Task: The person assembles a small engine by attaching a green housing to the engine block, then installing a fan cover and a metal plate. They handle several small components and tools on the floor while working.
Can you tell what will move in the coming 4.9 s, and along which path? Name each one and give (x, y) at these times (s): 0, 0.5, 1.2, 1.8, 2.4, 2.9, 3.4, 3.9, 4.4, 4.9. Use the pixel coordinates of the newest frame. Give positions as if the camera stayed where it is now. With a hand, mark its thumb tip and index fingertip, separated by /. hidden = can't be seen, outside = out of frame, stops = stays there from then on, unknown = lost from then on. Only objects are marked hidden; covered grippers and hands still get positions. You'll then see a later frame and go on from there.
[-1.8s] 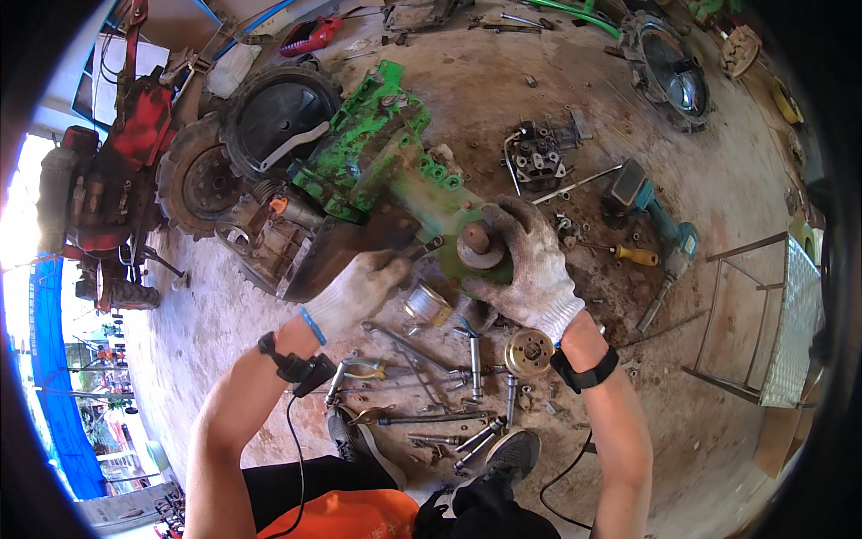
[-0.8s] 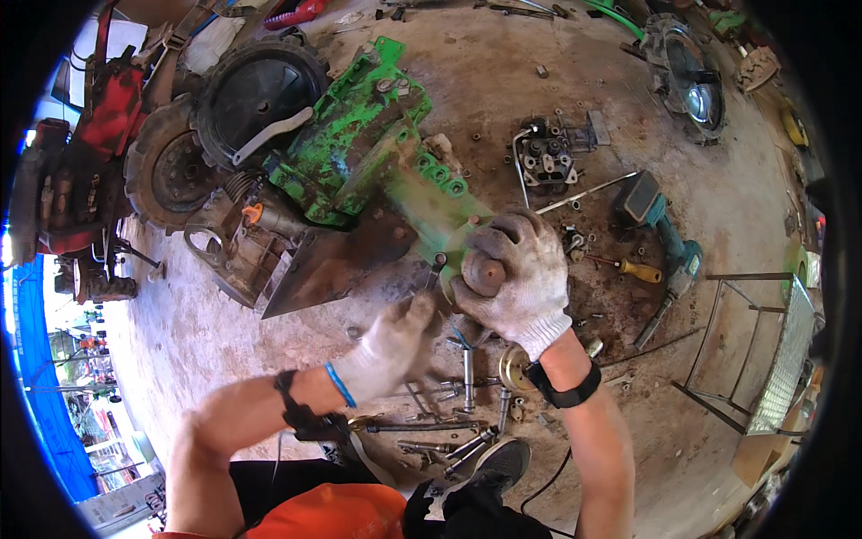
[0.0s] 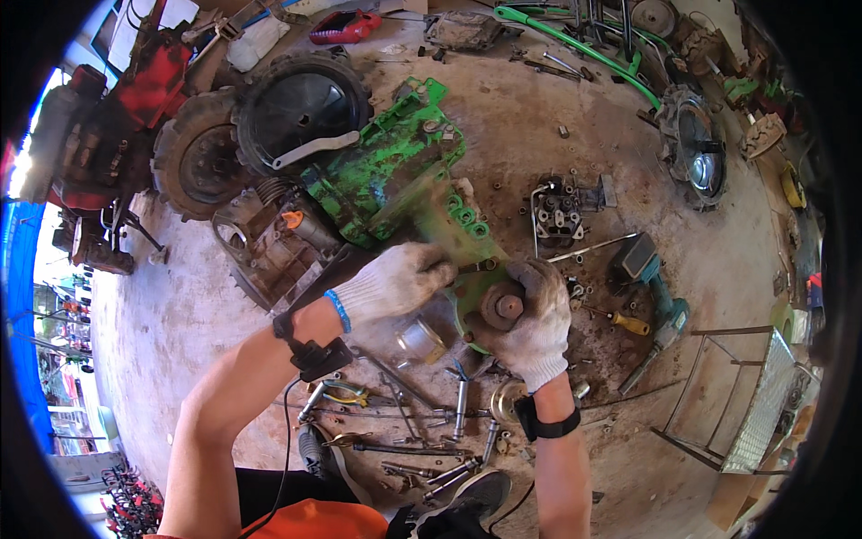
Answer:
green axle housing with rusty metal plate: (465, 256) (465, 280) (460, 256) (468, 269) (468, 269) (468, 269) (469, 267) (466, 262) (469, 265) (476, 272)
small metal wrench: (467, 268) (476, 276) (488, 288) (449, 320) (393, 313) (374, 349) (395, 375) hidden hidden hidden
left hand: (451, 271)/(439, 275) (465, 254)/(455, 254) (491, 315)/(472, 296) (438, 335)/(435, 322) (394, 333)/(396, 326) (346, 381)/(357, 357) (377, 390)/(386, 380) (389, 393)/(399, 373) (381, 395)/(393, 374) (380, 396)/(391, 374)
right hand: (477, 319)/(511, 265) (483, 319)/(507, 257) (498, 296)/(510, 257) (524, 338)/(565, 298) (545, 376)/(568, 339) (530, 351)/(562, 300) (530, 320)/(545, 294) (534, 327)/(536, 328) (533, 329)/(539, 335) (547, 321)/(546, 330)

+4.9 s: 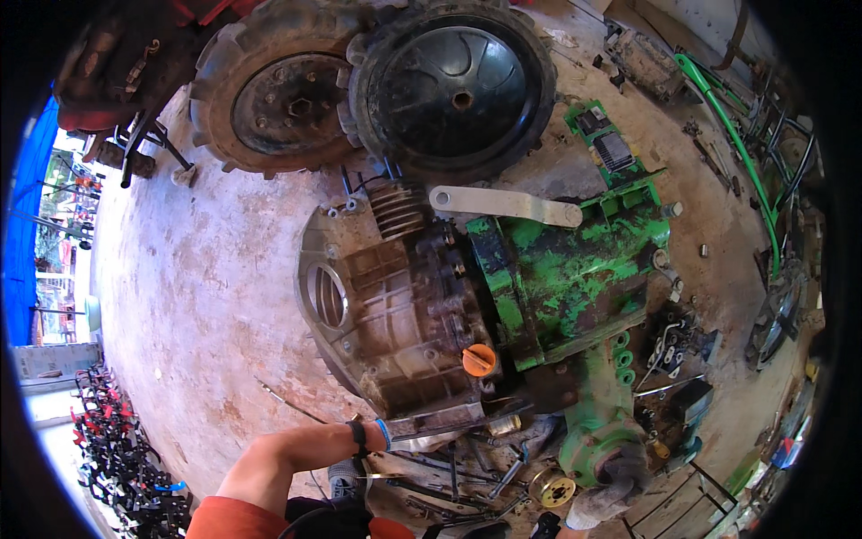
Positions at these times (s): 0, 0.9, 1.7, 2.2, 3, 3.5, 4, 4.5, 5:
green axle housing with rusty metal plate: (597, 402) (596, 400) (600, 387) (606, 380) (607, 379) (609, 384) (604, 390) stops
left hand: (429, 443)/(450, 428) (447, 435)/(469, 419) (412, 424)/(417, 407) (415, 376)/(401, 363) (399, 400)/(406, 380) (389, 392)/(407, 379) (402, 404)/(412, 397) (387, 404)/(397, 400) (372, 397)/(386, 395)
right hand: (627, 468)/(619, 466) (627, 464)/(620, 459) (636, 431)/(634, 425) (660, 409)/(653, 400) (654, 406)/(657, 400) (659, 413)/(663, 408) (581, 430)/(642, 384) (587, 426)/(637, 400) (583, 430)/(634, 399)

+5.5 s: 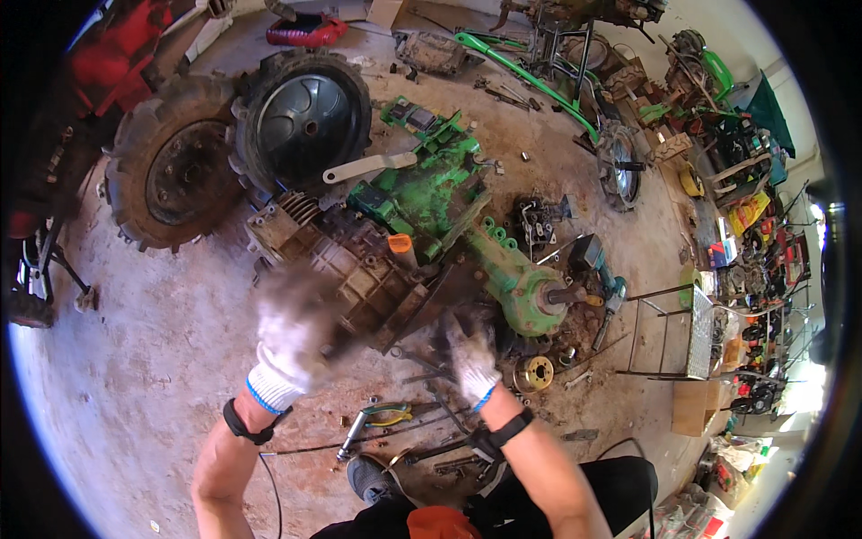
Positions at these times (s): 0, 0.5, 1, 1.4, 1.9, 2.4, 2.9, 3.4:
green axle housing with rusty metal plate: (505, 272) (491, 269) (495, 271) (489, 267) (507, 265) (523, 270) (536, 283) (516, 294)
engine block with green gearbox: (377, 229) (364, 224) (351, 224) (356, 223) (372, 225) (378, 228) (373, 230) (361, 228)
left hand: (355, 334)/(335, 300) (296, 244)/(233, 232) (268, 261)/(228, 227) (275, 267)/(230, 233) (296, 261)/(242, 238) (293, 260)/(243, 228) (292, 255)/(242, 227) (284, 254)/(231, 235)
right hand: (433, 322)/(447, 296) (399, 300)/(406, 291) (407, 295)/(399, 301) (403, 308)/(402, 301) (436, 308)/(440, 301) (490, 302)/(470, 292) (522, 289)/(498, 286) (501, 332)/(482, 339)

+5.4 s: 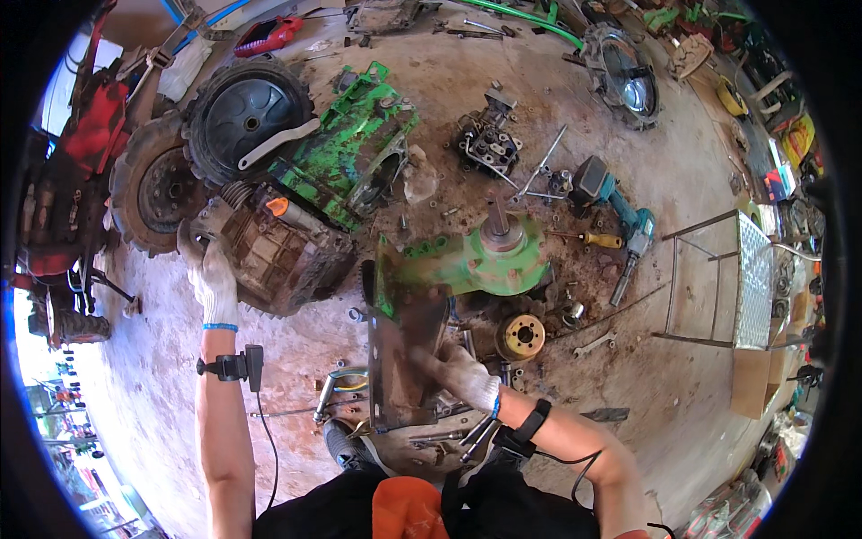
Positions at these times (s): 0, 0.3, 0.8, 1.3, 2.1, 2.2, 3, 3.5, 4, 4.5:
green axle housing with rusty metal plate: (444, 267) (439, 268) (435, 270) (435, 269) (428, 281) (427, 281) (419, 299) (409, 315) (404, 307) (434, 279)
engine block with green gearbox: (303, 195) (298, 196) (287, 209) (287, 211) (269, 226) (268, 225) (241, 238) (237, 238) (241, 228) (280, 222)
left hand: (213, 243)/(184, 220) (207, 243)/(179, 221) (202, 247)/(173, 224) (194, 250)/(171, 227) (182, 257)/(159, 232) (181, 257)/(157, 232) (161, 273)/(155, 260) (158, 276)/(161, 274) (165, 265)/(165, 253) (179, 260)/(165, 237)
right hand: (411, 355)/(418, 350) (406, 347)/(409, 338) (400, 346)/(394, 344) (398, 346)/(389, 343) (389, 349)/(391, 346) (389, 349)/(391, 348) (391, 358)/(388, 375) (381, 377)/(374, 365) (382, 372)/(381, 375) (405, 365)/(415, 369)

